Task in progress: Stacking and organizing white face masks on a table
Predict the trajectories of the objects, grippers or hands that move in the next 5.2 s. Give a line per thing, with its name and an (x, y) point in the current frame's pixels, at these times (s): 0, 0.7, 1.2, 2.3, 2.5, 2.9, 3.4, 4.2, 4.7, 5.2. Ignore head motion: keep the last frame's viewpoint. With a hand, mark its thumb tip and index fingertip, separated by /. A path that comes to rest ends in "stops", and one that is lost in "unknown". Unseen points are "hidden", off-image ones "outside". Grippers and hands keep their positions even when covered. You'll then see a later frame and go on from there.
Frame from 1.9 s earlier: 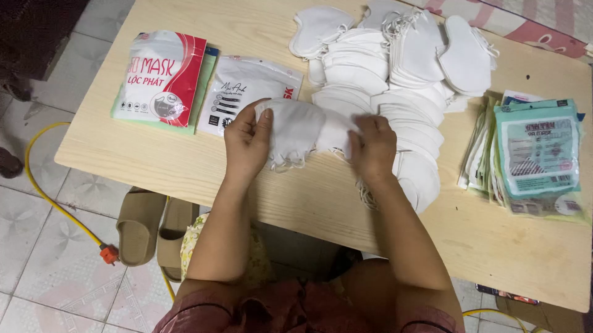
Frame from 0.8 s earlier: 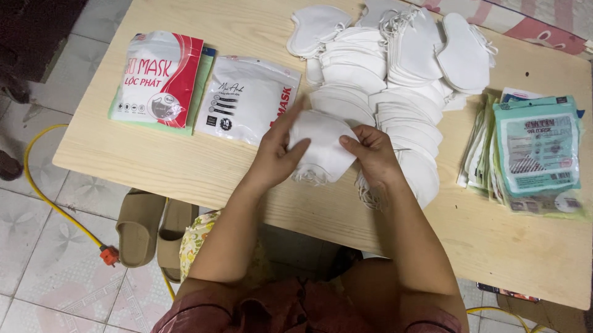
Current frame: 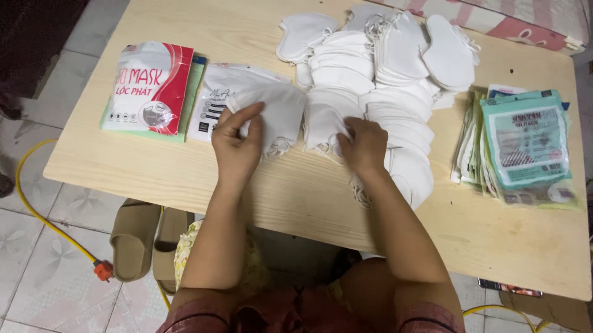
stack of white face masks: (273, 116) (315, 149) (327, 148) (342, 180) (340, 179) (338, 179) (332, 182) (327, 178) (326, 179) (282, 125)
left hand: (256, 122)/(259, 108) (306, 129)/(311, 129) (316, 127)/(320, 127) (326, 149)/(337, 153) (329, 151)/(340, 153) (321, 145)/(328, 142) (330, 153)/(336, 153) (327, 153)/(335, 151) (331, 156)/(337, 150) (240, 104)/(239, 93)
right hand: (337, 136)/(345, 120) (326, 149)/(335, 134) (396, 170)/(411, 146) (353, 160)/(360, 148) (347, 161)/(356, 148) (350, 162)/(357, 146) (340, 159)/(350, 151) (339, 160)/(342, 156) (337, 156)/(340, 154) (334, 146)/(346, 119)

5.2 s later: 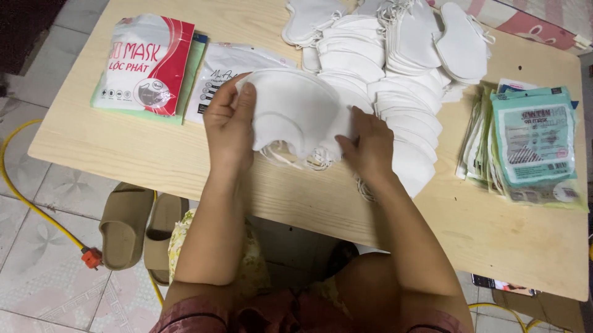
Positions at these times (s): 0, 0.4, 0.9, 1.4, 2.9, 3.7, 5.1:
stack of white face masks: (290, 111) (301, 116) (313, 124) (328, 140) (291, 116) (296, 125) (312, 134)
white folded face mask: (337, 128) (361, 104) (376, 123) hidden hidden hidden hidden
left hand: (246, 85)/(246, 73) (260, 92)/(262, 80) (291, 103)/(296, 94) (300, 109)/(313, 108) (265, 103)/(275, 92) (283, 110)/(292, 102) (289, 111)/(299, 114)
right hand: (340, 138)/(355, 109) (389, 112)/(392, 109) (406, 124)/(409, 120) (356, 134)/(360, 130) (373, 124)/(390, 107) (388, 116)/(392, 116) (406, 105)/(406, 103)

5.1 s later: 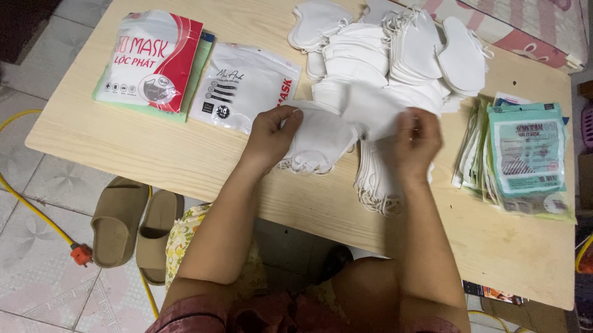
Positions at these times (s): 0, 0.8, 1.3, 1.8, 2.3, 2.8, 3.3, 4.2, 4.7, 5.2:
stack of white face masks: (318, 137) (317, 134) (276, 100) (301, 131) (328, 146) (286, 108) (314, 126) (342, 144) (354, 135) (348, 138)
white folded face mask: hidden hidden (330, 134) (358, 136) hidden hidden hidden hidden hidden hidden
white folded face mask: hidden hidden hidden hidden hidden (345, 121) (387, 115) hidden hidden hidden
left hand: (297, 113)/(306, 117) (299, 109)/(303, 113) (234, 84)/(242, 87) (291, 108)/(295, 110) (316, 125)/(318, 123) (246, 84)/(254, 86) (280, 107)/(297, 108) (327, 117)/(333, 116) (324, 115)/(327, 114) (317, 113)/(328, 113)
right hand: (409, 112)/(410, 110) (363, 129)/(359, 129) (343, 140)/(352, 126) (384, 133)/(388, 127) (359, 139)/(367, 132) (333, 144)/(348, 119) (407, 120)/(429, 106) (374, 136)/(377, 133) (404, 130)/(404, 127) (377, 130)/(378, 127)

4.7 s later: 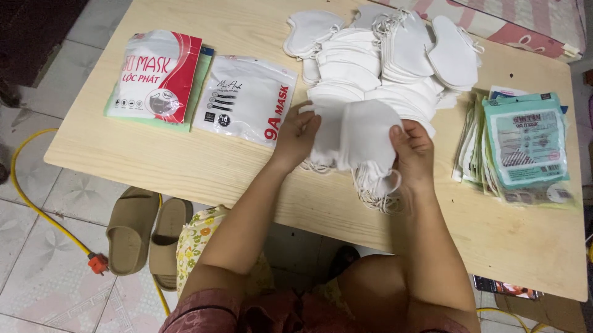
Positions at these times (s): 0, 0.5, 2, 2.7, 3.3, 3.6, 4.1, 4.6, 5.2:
stack of white face masks: (347, 136) (342, 139) (325, 134) (326, 139) (325, 141) (325, 141) (340, 171) (332, 153) (328, 150)
left hand: (318, 118)/(321, 117) (311, 117)/(322, 116) (297, 105)/(308, 103) (307, 114)/(317, 111) (308, 116)/(319, 113) (308, 117)/(319, 114) (338, 139)/(348, 141) (320, 130)/(330, 125) (317, 127)/(327, 122)
right hand: (396, 128)/(396, 125) (371, 130)/(371, 127) (391, 161)/(401, 143) (405, 154)/(404, 151) (399, 159)/(399, 152) (406, 151)/(409, 145) (351, 155)/(359, 147) (390, 161)/(393, 146) (409, 153)/(410, 141)

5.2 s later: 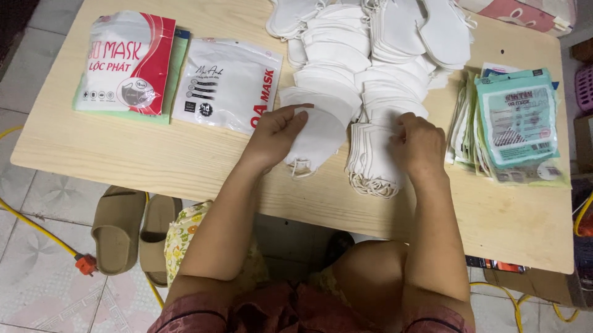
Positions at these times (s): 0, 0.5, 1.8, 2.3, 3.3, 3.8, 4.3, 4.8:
stack of white face masks: (316, 139) (315, 139) (326, 158) (328, 158) (325, 142) (323, 142) (327, 160) (322, 148)
white folded face mask: hidden hidden hidden hidden (376, 153) (384, 120) hidden hidden
left hand: (304, 114)/(314, 109) (302, 113)/(312, 109) (319, 122)/(329, 127) (323, 121)/(335, 124) (301, 124)/(302, 97) (303, 125)/(315, 120) (320, 130)/(325, 128) (309, 119)/(316, 118)
right hand: (399, 137)/(401, 124) (390, 147)/(390, 138) (331, 138)/(338, 134) (338, 135)/(345, 133) (385, 140)/(390, 129) (407, 110)/(414, 111) (339, 134)/(343, 127) (381, 143)/(389, 124)

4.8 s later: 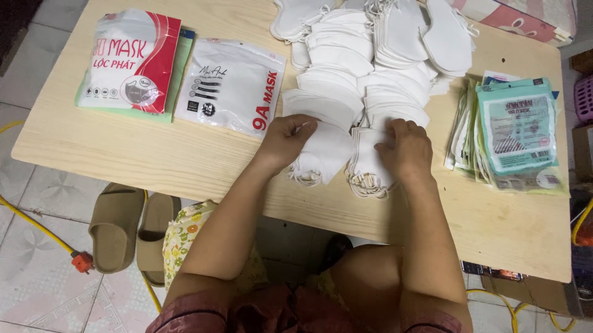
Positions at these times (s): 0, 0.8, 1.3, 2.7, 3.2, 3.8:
white folded face mask: (373, 155) (373, 154) (377, 139) hidden hidden hidden
white folded face mask: hidden hidden hidden (373, 154) (383, 141) hidden
right hand: (383, 148)/(391, 129) (385, 145)/(386, 139) (403, 128)/(419, 124) (380, 145)/(387, 138) (398, 140)/(414, 134) (344, 147)/(352, 139)

